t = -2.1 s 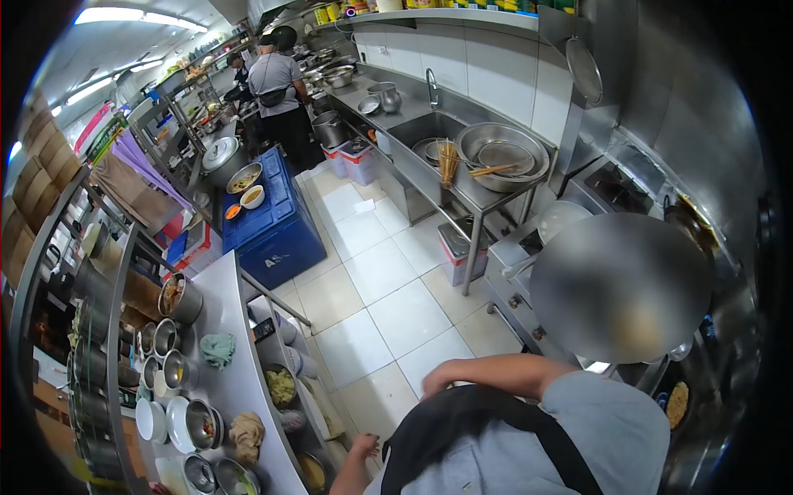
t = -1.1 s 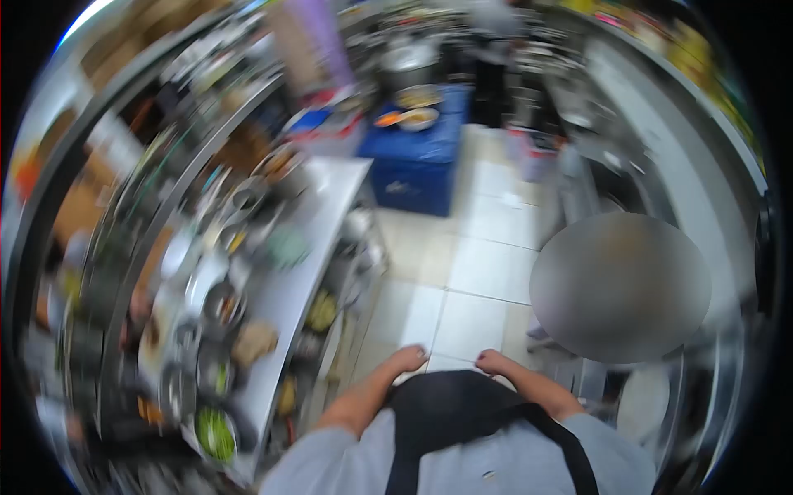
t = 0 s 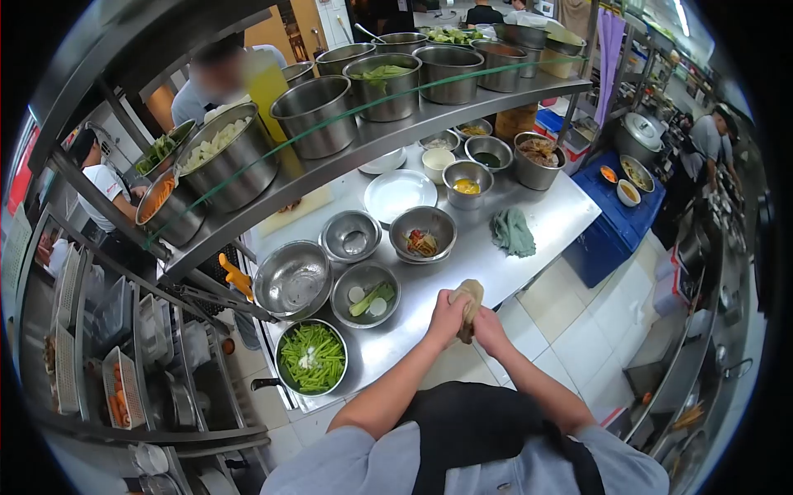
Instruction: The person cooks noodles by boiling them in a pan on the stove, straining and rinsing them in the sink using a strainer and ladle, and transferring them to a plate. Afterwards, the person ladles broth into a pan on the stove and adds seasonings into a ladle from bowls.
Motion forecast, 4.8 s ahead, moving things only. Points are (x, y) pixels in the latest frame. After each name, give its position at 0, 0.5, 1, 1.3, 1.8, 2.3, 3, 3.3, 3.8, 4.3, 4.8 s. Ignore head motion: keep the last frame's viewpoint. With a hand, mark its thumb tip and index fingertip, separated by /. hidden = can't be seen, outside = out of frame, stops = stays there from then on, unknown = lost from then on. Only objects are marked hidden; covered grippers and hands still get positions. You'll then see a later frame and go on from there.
beige cloth: (467, 307) (453, 301) (448, 303) stops
left hand: (461, 293)/(460, 293) (467, 293)/(463, 276) (519, 251)/(514, 240) (515, 247)/(509, 243) (530, 340)/(538, 319) (425, 494)/(429, 491) outside outside outside outside outside
right hand: (472, 306)/(461, 312) (486, 361)/(481, 355) (548, 448)/(545, 452) (488, 468)/(485, 471) (445, 492)/(448, 491) outside outside outside outside outside outside

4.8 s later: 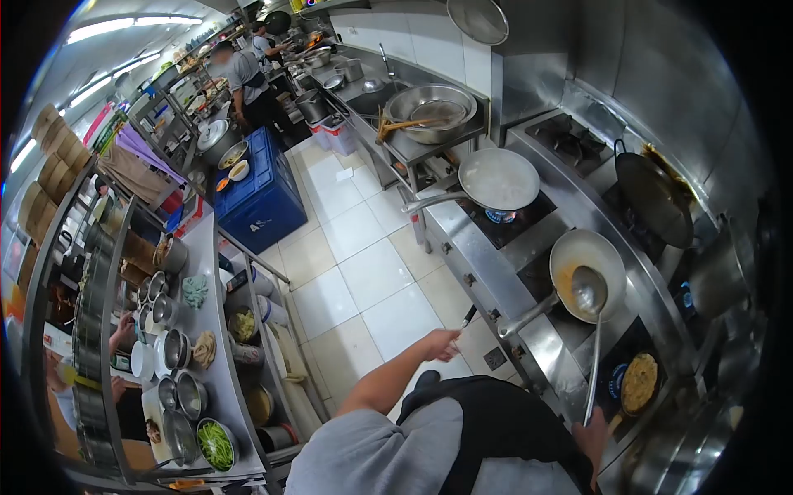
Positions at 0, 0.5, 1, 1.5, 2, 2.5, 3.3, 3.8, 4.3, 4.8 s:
steel ladle with wooden handle: (596, 340) (605, 322) (603, 331) (597, 330) (592, 328) (608, 315) (595, 335) (599, 315) (598, 337) (597, 340)
left hand: (460, 330)/(460, 341) (403, 357)/(396, 368) (410, 362)/(408, 365) (420, 362)/(409, 371) (410, 356)/(401, 364) (407, 367)/(403, 372) (423, 355)/(419, 361) (412, 374)/(408, 377) (415, 368)/(412, 371) (421, 356)/(417, 358)
right hand: (580, 426)/(587, 416) (589, 393)/(596, 380) (584, 389)/(587, 377) (580, 404)/(580, 400) (575, 413)/(582, 402) (592, 378)/(599, 368) (567, 417)/(574, 410) (586, 382)/(592, 376) (584, 385)/(585, 383) (571, 410)/(577, 410)

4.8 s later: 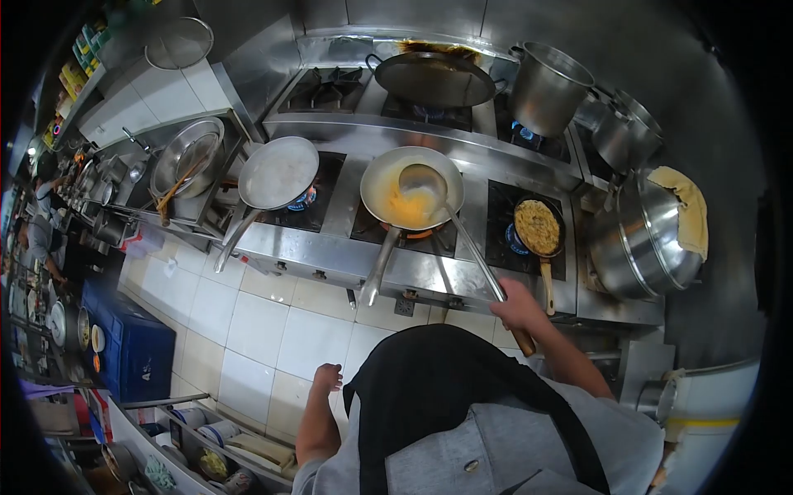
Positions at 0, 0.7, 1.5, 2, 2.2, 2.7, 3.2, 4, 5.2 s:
steel ladle with wooden handle: (463, 235) (457, 228) (462, 221) (455, 238) (456, 240) (485, 246) (503, 239) (487, 241) (485, 243)
left hand: (340, 366)/(340, 370) (346, 377)/(345, 379) (341, 373)/(342, 375) (350, 361)/(351, 365) (355, 346)/(356, 349) (334, 366)/(332, 365) (361, 384)/(357, 381) (342, 345)/(338, 348) (376, 327)/(372, 337)
right hand: (494, 306)/(500, 302) (497, 287)/(496, 277) (486, 274)/(490, 264) (474, 293)/(477, 292) (472, 308)/(479, 303) (480, 305)/(482, 302) (502, 280)/(500, 281) (480, 302)/(488, 290) (504, 369)/(506, 373)

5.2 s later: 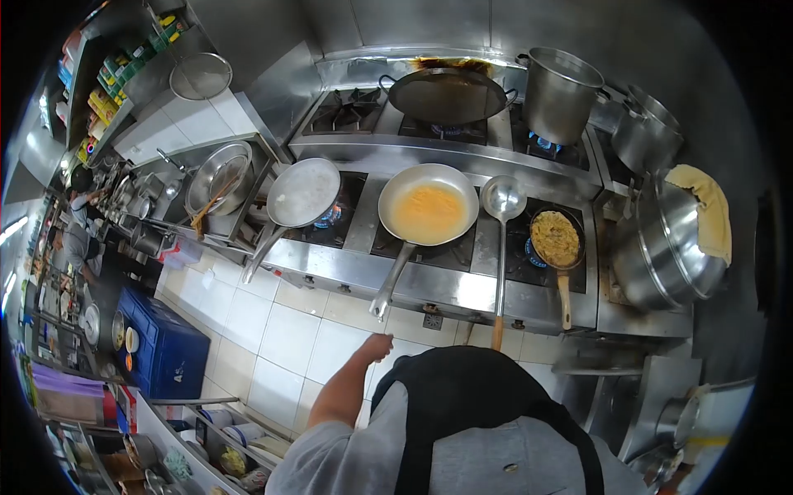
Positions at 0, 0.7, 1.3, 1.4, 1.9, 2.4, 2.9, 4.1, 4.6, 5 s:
steel ladle with wooden handle: (502, 254) (502, 254) (502, 254) (502, 254) (502, 254) (502, 254) (502, 254) (504, 248) (458, 236) (328, 235)
frying pan with yellow noodles: (429, 204) (429, 204) (424, 204) (424, 205) (365, 197) (309, 196) (307, 194) (307, 194) (307, 194) (296, 193)
frying pan with pale broth: (304, 193) (304, 193) (302, 194) (301, 194) (277, 183) (265, 176) (310, 181) (420, 205) stops
left hand: (394, 339)/(390, 348) (240, 265)/(259, 272) (264, 263)/(254, 272) (264, 264)/(252, 273) (235, 259)/(230, 265) (213, 260)/(215, 261) (245, 269)/(241, 273) (393, 292)/(381, 305) (295, 287)/(318, 293) (279, 257)/(276, 266)
right hand: (520, 384)/(522, 388) (389, 289)/(381, 291) (378, 285)/(379, 289) (377, 287)/(381, 290) (337, 280)/(341, 288) (287, 268)/(291, 271) (293, 273)/(295, 280) (490, 289)/(492, 288) (434, 314)/(440, 296) (328, 286)/(333, 277)

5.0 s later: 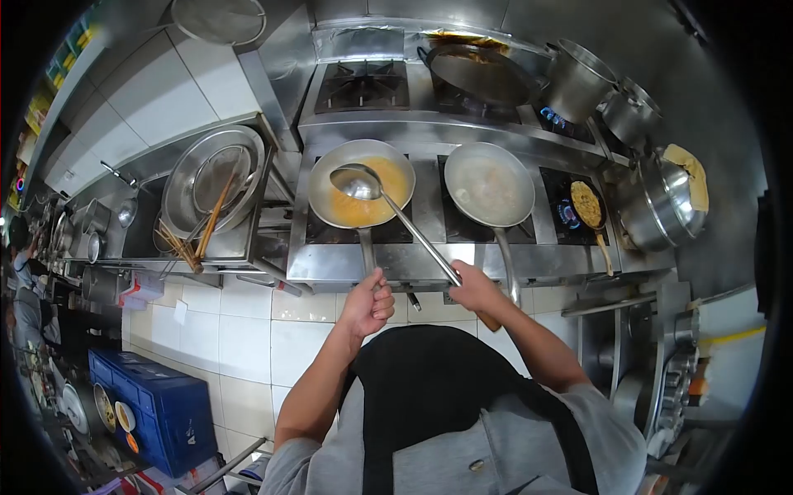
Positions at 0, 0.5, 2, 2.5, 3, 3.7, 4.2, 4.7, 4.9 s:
steel ladle with wooden handle: (409, 229) (389, 225) (393, 230) (406, 222) (409, 242) (399, 260) (394, 222) (400, 220) (378, 235)
left hand: (378, 270)/(381, 282) (365, 272)/(366, 286) (315, 341)/(315, 344) (308, 353)/(308, 358) (321, 359)/(318, 359) (324, 350)/(320, 348) (320, 359)/(314, 356) (321, 362)/(320, 364) (322, 357)/(321, 360)
right hand: (455, 288)/(456, 276) (433, 285)/(434, 275) (426, 291)/(432, 286) (424, 274)/(427, 269) (424, 302)/(429, 300) (443, 332)/(441, 321) (427, 285)/(431, 273) (424, 279)/(428, 271) (411, 290)/(411, 285)

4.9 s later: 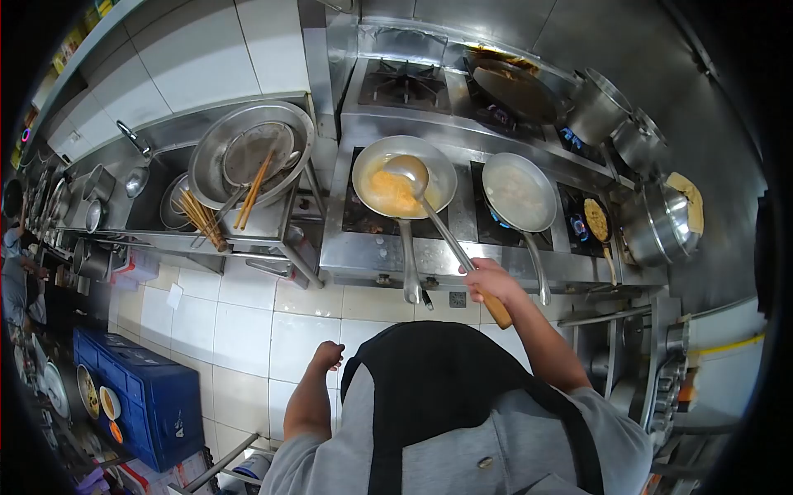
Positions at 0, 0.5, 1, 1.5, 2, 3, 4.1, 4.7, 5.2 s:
steel ladle with wooden handle: (439, 225) (458, 237) (473, 221) (460, 241) (460, 233) (475, 211) (466, 202) (456, 205) (450, 218)
left hand: (343, 349)/(341, 352) (345, 348)/(342, 354) (340, 335)/(340, 341) (342, 352)/(335, 354) (348, 344)/(342, 350) (341, 361)/(341, 358) (331, 366)/(331, 364) (312, 343)/(304, 347) (325, 344)/(322, 344)
right hand: (465, 279)/(464, 275) (485, 306)/(486, 301) (496, 305)/(499, 293) (486, 319)/(489, 310) (482, 317)/(486, 311) (486, 282)/(491, 277) (464, 246)/(461, 246) (491, 276)/(495, 267) (484, 283)/(488, 275)

